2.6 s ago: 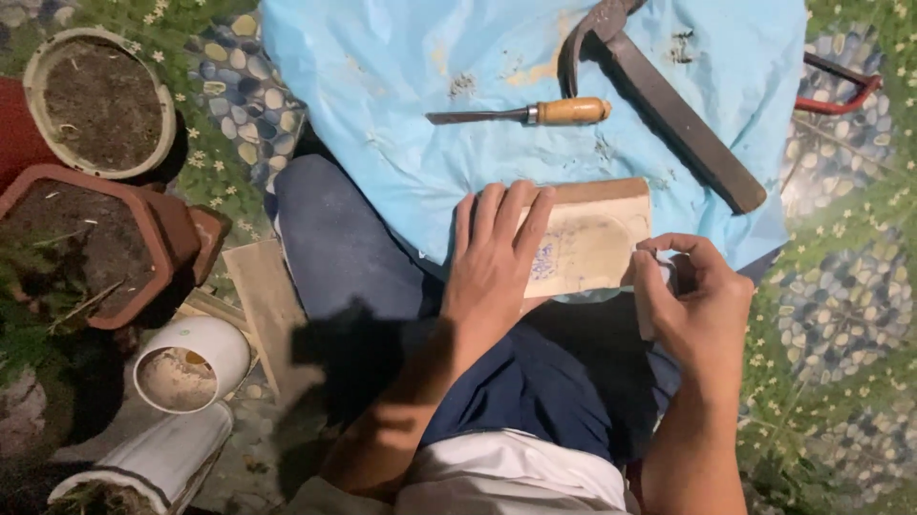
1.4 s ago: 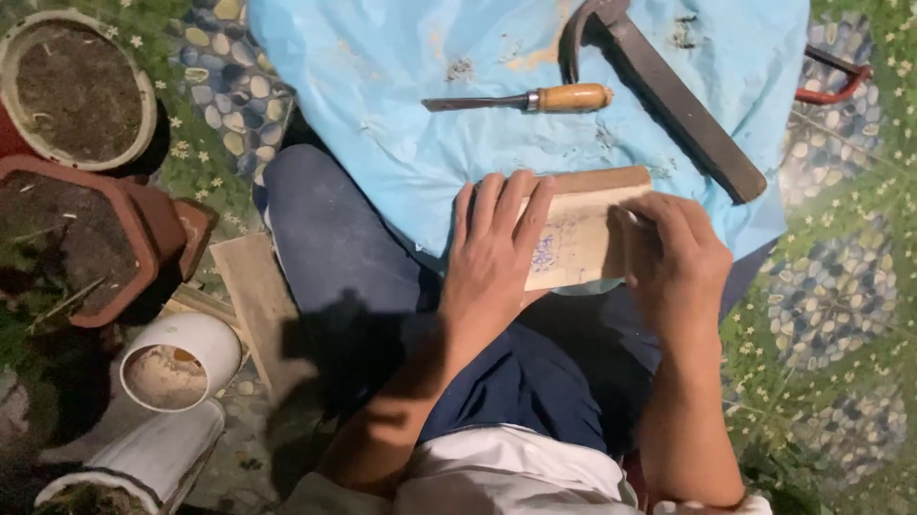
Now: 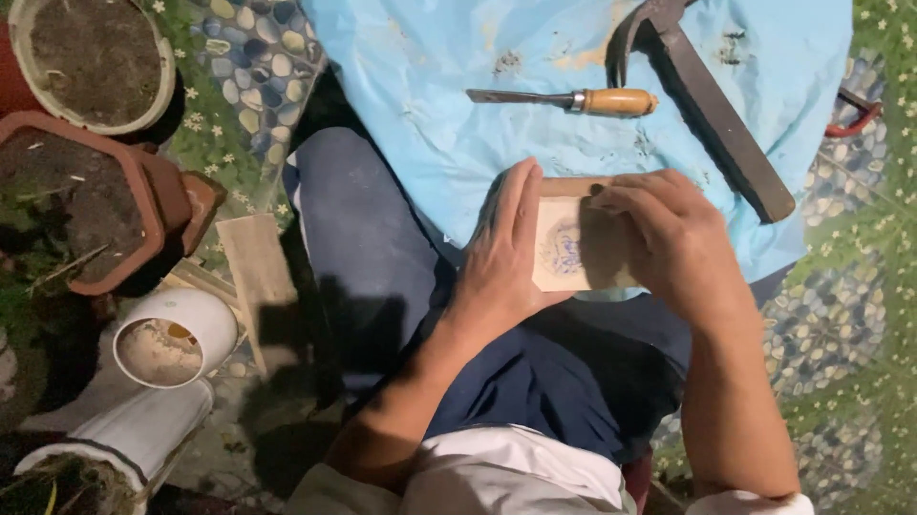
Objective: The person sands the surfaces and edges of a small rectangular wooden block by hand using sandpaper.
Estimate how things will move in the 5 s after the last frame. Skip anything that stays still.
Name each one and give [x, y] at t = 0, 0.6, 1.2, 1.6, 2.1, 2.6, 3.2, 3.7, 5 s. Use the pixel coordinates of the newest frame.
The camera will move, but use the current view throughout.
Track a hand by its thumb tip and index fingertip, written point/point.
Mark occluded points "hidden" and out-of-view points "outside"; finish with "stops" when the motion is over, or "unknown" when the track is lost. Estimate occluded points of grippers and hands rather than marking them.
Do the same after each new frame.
folded piece of sandpaper: [609, 217] [609, 213] [587, 225] [647, 225] [687, 268] [674, 246] [673, 241] [665, 232] [617, 219]
right hand: [617, 220]/[602, 198] [619, 216]/[599, 198] [602, 231]/[581, 204] [663, 222]/[650, 198] [683, 271]/[691, 249] [681, 249]/[675, 225] [684, 241]/[673, 219] [673, 229]/[664, 213] [632, 219]/[617, 200]

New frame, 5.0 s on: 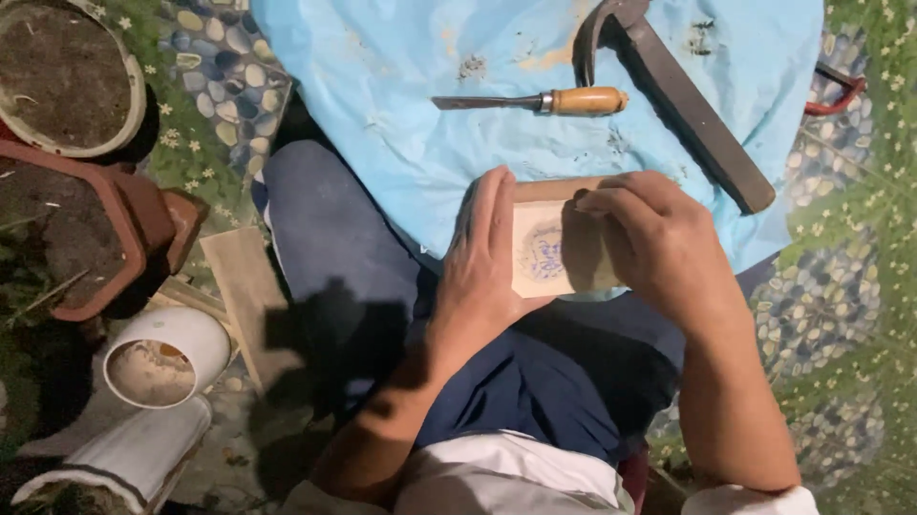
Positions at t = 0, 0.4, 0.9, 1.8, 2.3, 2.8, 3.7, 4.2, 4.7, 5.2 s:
folded piece of sandpaper: [593, 222] [582, 217] [584, 220] [645, 242] [658, 261] [647, 287] [663, 264] [657, 292] [663, 279] [702, 231]
right hand: [609, 222]/[592, 203] [600, 224]/[581, 202] [598, 224]/[578, 205] [650, 244]/[652, 229] [655, 260]/[664, 250] [650, 268]/[662, 266] [660, 246]/[671, 245] [659, 270]/[667, 270] [663, 255]/[672, 252] [691, 219]/[700, 209]

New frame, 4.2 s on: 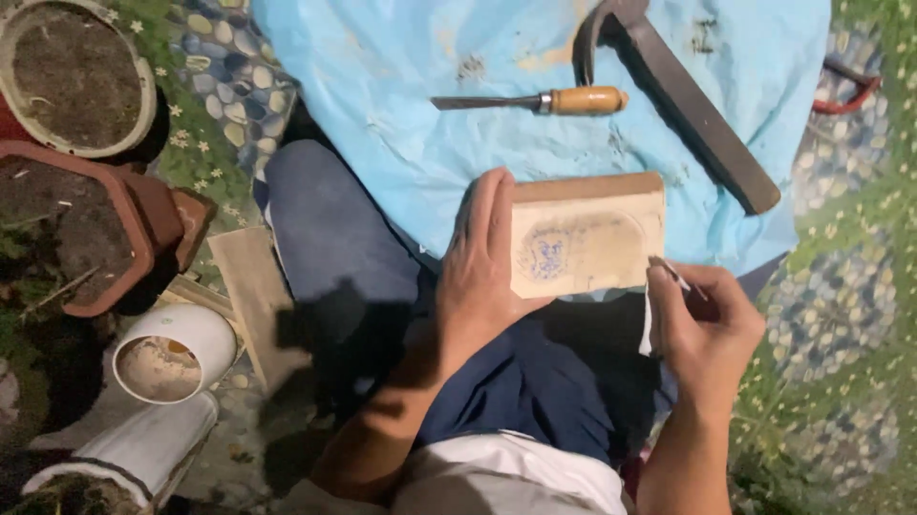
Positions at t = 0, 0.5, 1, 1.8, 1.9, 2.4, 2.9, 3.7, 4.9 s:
small rectangular wooden block: [585, 236] [582, 235] [587, 233] [584, 235] [584, 234] [579, 238] [578, 237] [577, 242] [575, 215]
folded piece of sandpaper: [659, 290] [666, 277] [705, 227] [668, 265] [634, 288] [559, 310] [544, 320] [528, 324] [508, 271]
left hand: [554, 285]/[511, 179] [555, 283]/[508, 181] [553, 283]/[508, 178] [547, 285]/[506, 181] [539, 287]/[506, 186] [518, 276]/[512, 185] [528, 281]/[503, 190] [506, 262]/[500, 193] [481, 234]/[495, 156]
right hand: [661, 268]/[669, 268] [665, 252]/[675, 249] [694, 215]/[703, 204] [661, 263]/[665, 251] [633, 288]/[636, 271] [559, 313]/[540, 293] [554, 332]/[538, 299] [555, 349]/[515, 296] [547, 315]/[510, 246]

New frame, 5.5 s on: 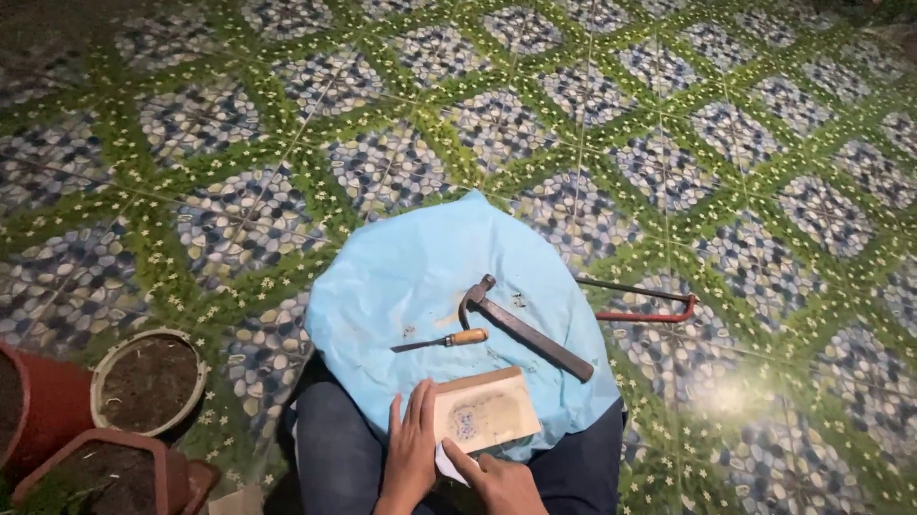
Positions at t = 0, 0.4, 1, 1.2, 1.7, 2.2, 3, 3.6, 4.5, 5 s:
folded piece of sandpaper: [449, 463] [449, 464] [450, 470] [462, 473] [454, 468] [477, 467] [481, 461] [470, 470] [472, 468] [480, 476]
left hand: [430, 446]/[431, 387] [431, 448]/[431, 390] [439, 452]/[436, 395] [443, 471]/[436, 394] [442, 471]/[436, 392] [455, 467]/[435, 393] [462, 460]/[434, 392] [459, 463]/[434, 392] [462, 462]/[436, 391] [466, 458]/[436, 391]
right hand: [473, 479]/[446, 442] [457, 482]/[449, 446] [461, 491]/[449, 458] [471, 489]/[455, 459] [466, 485]/[450, 453] [486, 485]/[469, 452] [492, 480]/[478, 446] [480, 487]/[470, 451] [482, 485]/[472, 451] [486, 489]/[476, 455]

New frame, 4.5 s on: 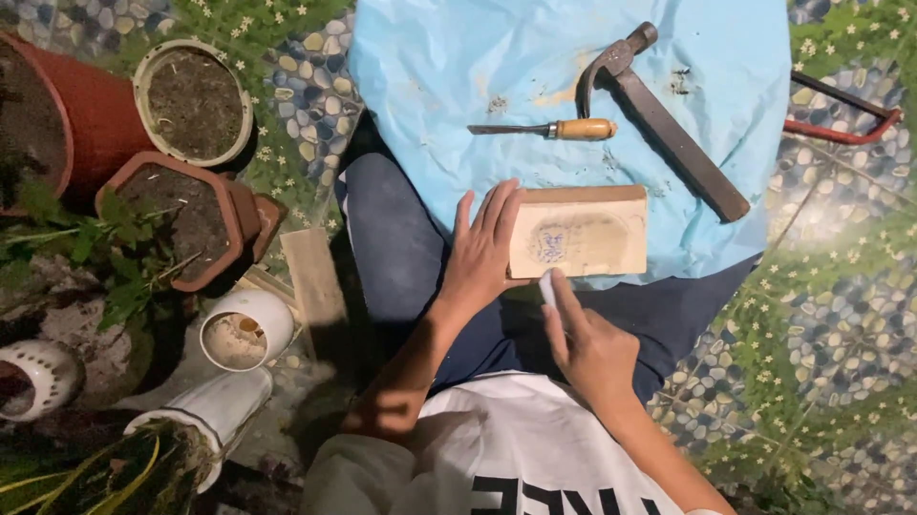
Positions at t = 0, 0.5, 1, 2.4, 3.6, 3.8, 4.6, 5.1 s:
folded piece of sandpaper: [549, 289] [556, 299] [594, 289] [583, 292] [591, 290] [587, 290] [599, 305] [643, 283]
right hand: [555, 308]/[553, 272] [560, 313]/[557, 277] [594, 302]/[595, 265] [585, 301]/[588, 265] [591, 300]/[597, 263] [588, 301]/[595, 264] [598, 314]/[601, 279] [657, 298]/[642, 267]

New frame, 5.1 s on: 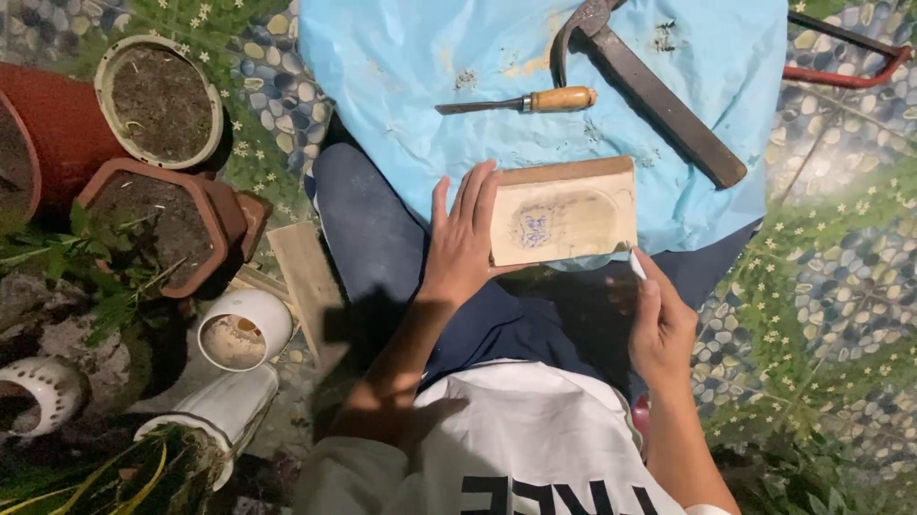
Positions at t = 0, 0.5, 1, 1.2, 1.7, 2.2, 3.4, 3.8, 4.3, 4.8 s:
folded piece of sandpaper: [636, 267] [642, 258] [646, 240] [642, 223] [625, 223] [612, 226] [617, 212] stops
left hand: [526, 254]/[502, 172] [528, 256]/[505, 172] [531, 255]/[505, 172] [529, 255]/[505, 172] [525, 259]/[504, 173] [527, 256]/[504, 173] [584, 242]/[573, 150] stops
right hand: [651, 283]/[635, 249] [636, 260]/[656, 240] [638, 237]/[648, 233] [637, 220]/[650, 221] [639, 228]/[625, 205] [616, 238]/[619, 203] [613, 225]/[624, 184] stops

